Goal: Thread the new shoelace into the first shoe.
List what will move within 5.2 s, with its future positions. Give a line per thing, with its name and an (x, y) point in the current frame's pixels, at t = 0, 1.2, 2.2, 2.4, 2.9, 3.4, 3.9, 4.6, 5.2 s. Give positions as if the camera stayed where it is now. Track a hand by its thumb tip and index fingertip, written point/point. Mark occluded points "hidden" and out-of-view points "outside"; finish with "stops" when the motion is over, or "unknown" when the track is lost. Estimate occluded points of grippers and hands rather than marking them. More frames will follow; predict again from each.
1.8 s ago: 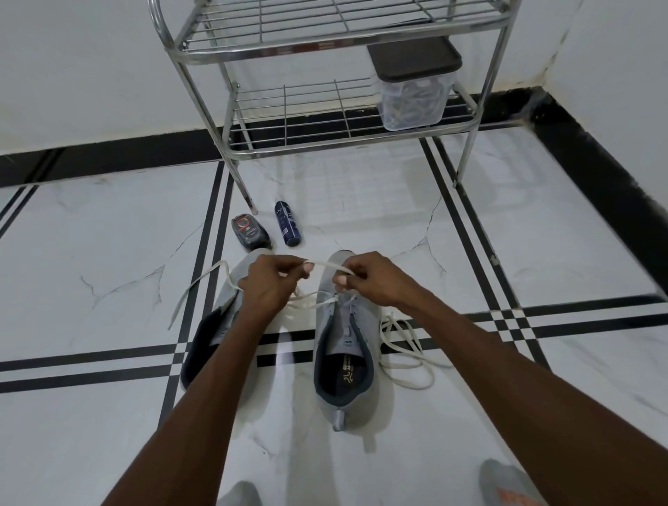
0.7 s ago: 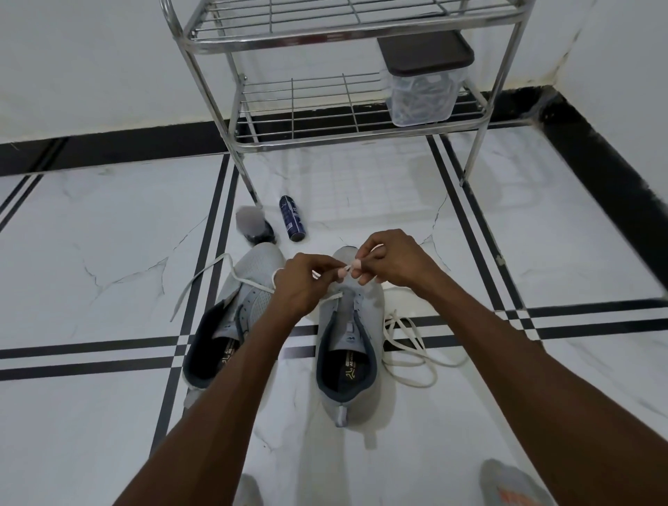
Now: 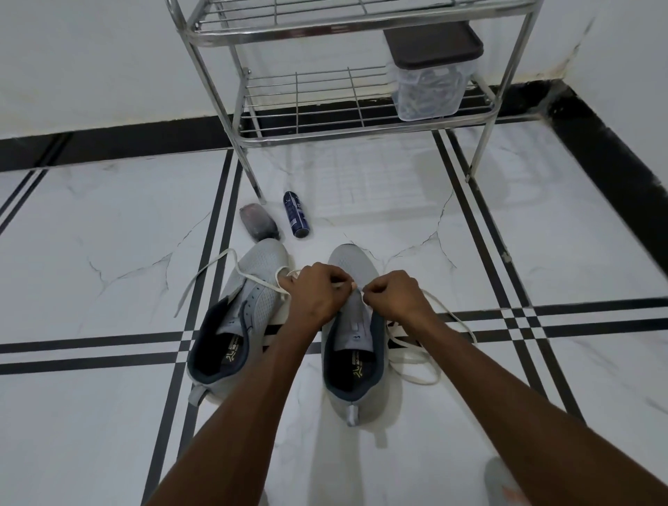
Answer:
white shoelace: (287, 280) (288, 283) (370, 281) (350, 289) (366, 287) (366, 290) (349, 291) stops
left hand: (353, 280)/(353, 283) (356, 285)/(352, 282) (356, 289)/(360, 313) (361, 292)/(358, 294) (356, 298)/(355, 296) (348, 294)/(342, 294) (334, 288)/(325, 293) (313, 281)/(317, 289) (328, 266)/(333, 277)
right hand: (368, 295)/(365, 301) (366, 289)/(366, 292) (416, 237)/(420, 227) (365, 292)/(364, 290) (371, 289)/(370, 268) (405, 260)/(415, 259) (368, 284)/(370, 289) (364, 281)/(371, 280) (363, 266)/(358, 279)

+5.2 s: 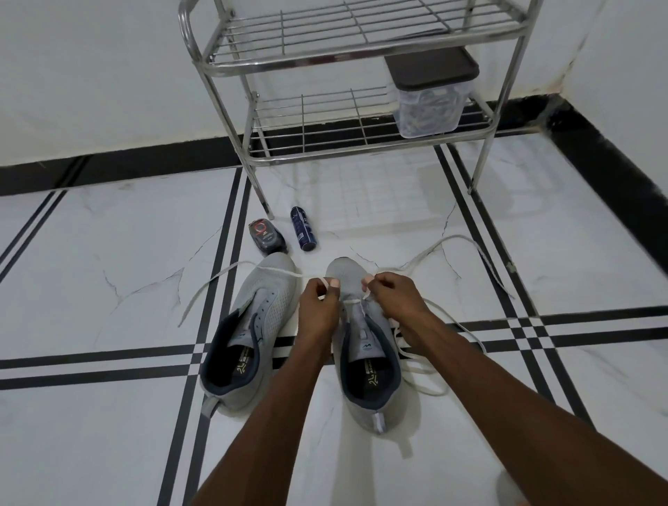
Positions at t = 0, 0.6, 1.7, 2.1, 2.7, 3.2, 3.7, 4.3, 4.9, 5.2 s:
white shoelace: (353, 300) (362, 223) (329, 79) (330, 75) (351, 296) (351, 301) (345, 303) (346, 301) (355, 302) (324, 302)
left hand: (335, 278)/(340, 289) (299, 152)/(323, 159) outside outside (313, 224)/(319, 233) (363, 307)/(343, 305) (352, 308)/(351, 304) (341, 308)/(343, 310) (354, 306)/(351, 307) (227, 275)/(212, 270)
right hand: (369, 278)/(365, 291) (362, 146)/(343, 163) outside outside (361, 218)/(362, 229) (361, 301)/(360, 302) (356, 310)/(355, 311) (351, 314)/(368, 331) (358, 311)/(360, 324) (360, 311)/(359, 319)

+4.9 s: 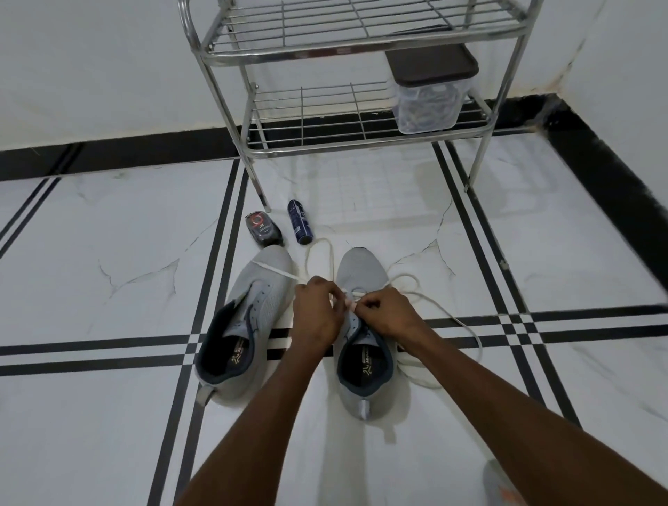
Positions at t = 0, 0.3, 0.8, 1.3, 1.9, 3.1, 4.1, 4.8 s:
white shoelace: (350, 295) (319, 294) (331, 292) (339, 296) (338, 270) (312, 284) (363, 296) (361, 295)
left hand: (349, 299)/(346, 300) (223, 266)/(208, 261) (315, 279)/(314, 286) (337, 294)/(328, 299) (259, 250)/(267, 274) (299, 255)/(291, 266) (363, 300)/(363, 298) (366, 293)/(360, 291)
right hand: (353, 304)/(355, 317) (355, 304)/(353, 312) (358, 305)/(357, 315) (355, 306)/(354, 315) (348, 249)/(349, 231) (311, 274)/(306, 280) (380, 307)/(373, 302) (373, 298)/(372, 304)

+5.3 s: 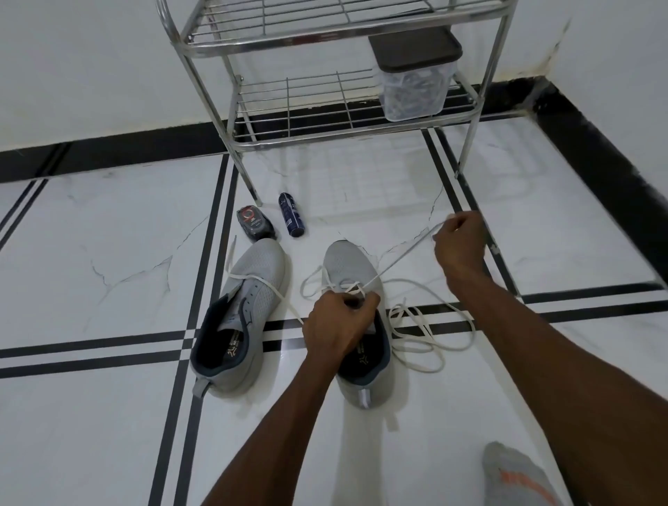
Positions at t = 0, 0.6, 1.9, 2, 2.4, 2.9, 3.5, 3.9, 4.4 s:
grey sneaker: (367, 329) (364, 331) (349, 328) (349, 328) (349, 328) (349, 328) (349, 328) (350, 328) (346, 322)
white shoelace: (365, 284) (365, 286) (353, 273) (354, 276) (351, 280) (349, 273) (340, 284) (333, 279) (328, 278)
left hand: (373, 294)/(365, 317) (360, 306)/(353, 310) (350, 261)/(344, 248) (368, 265)/(365, 249) (369, 256)/(367, 249) (326, 245)/(323, 240) (334, 260)/(329, 255) (349, 319)/(334, 308) (324, 297)/(337, 292)
right hand: (449, 219)/(441, 221) (439, 223)/(440, 213) (374, 241)/(379, 247) (371, 243)/(375, 250) (371, 246)/(373, 251) (367, 251)/(370, 254) (350, 265)/(347, 271) (349, 280)/(347, 284) (345, 295)/(348, 297)

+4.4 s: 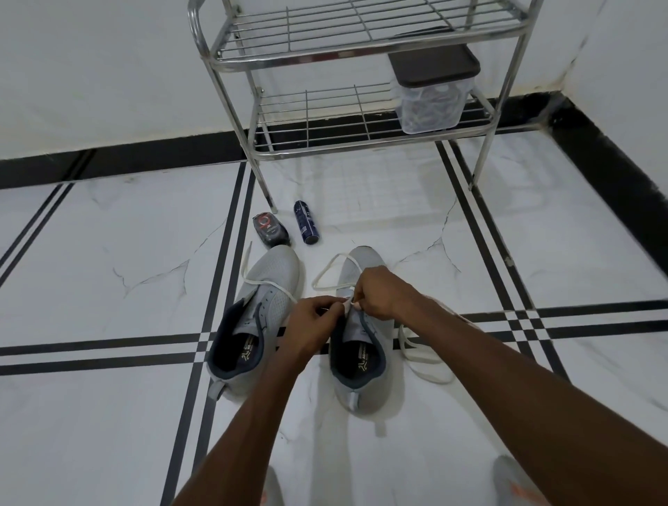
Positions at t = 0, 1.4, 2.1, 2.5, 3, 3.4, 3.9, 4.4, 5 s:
white shoelace: (342, 286) (351, 290) (342, 300) (343, 301) (331, 282) (343, 282) (341, 282) (341, 290) (343, 289)
left hand: (338, 304)/(351, 300) (347, 304)/(345, 303) (325, 286)/(329, 288) (337, 290)/(330, 294) (319, 261)/(321, 288) (263, 248)/(267, 268) (288, 261)/(292, 276) (301, 256)/(306, 274) (313, 256)/(313, 260)
right hand: (359, 303)/(361, 305) (356, 307)/(354, 311) (361, 308)/(360, 312) (363, 307)/(361, 313) (342, 280)/(346, 276) (367, 258)/(364, 250) (354, 234)/(351, 217) (317, 259)/(314, 249) (356, 276)/(364, 264)

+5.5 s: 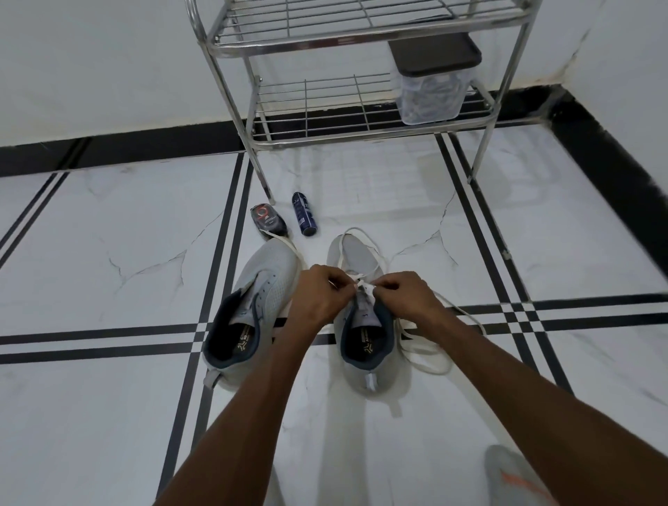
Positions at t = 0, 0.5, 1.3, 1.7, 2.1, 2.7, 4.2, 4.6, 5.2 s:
white shoelace: (359, 279) (363, 281) (367, 280) (367, 284) (363, 286) (362, 285) (360, 276) (354, 277) (343, 272)
left hand: (352, 285)/(353, 285) (362, 289)/(362, 288) (379, 281)/(360, 314) (370, 298)/(360, 315) (368, 298)/(358, 315) (373, 302)/(365, 310) (361, 254)/(356, 258) (337, 269)/(322, 259) (336, 299)/(339, 314)
right hand: (376, 289)/(370, 292) (375, 292)/(368, 290) (402, 256)/(406, 239) (459, 222)/(457, 215) (405, 272)/(412, 285) (384, 293)/(388, 298) (377, 254)/(380, 256) (366, 263)/(362, 265) (357, 299)/(354, 301)

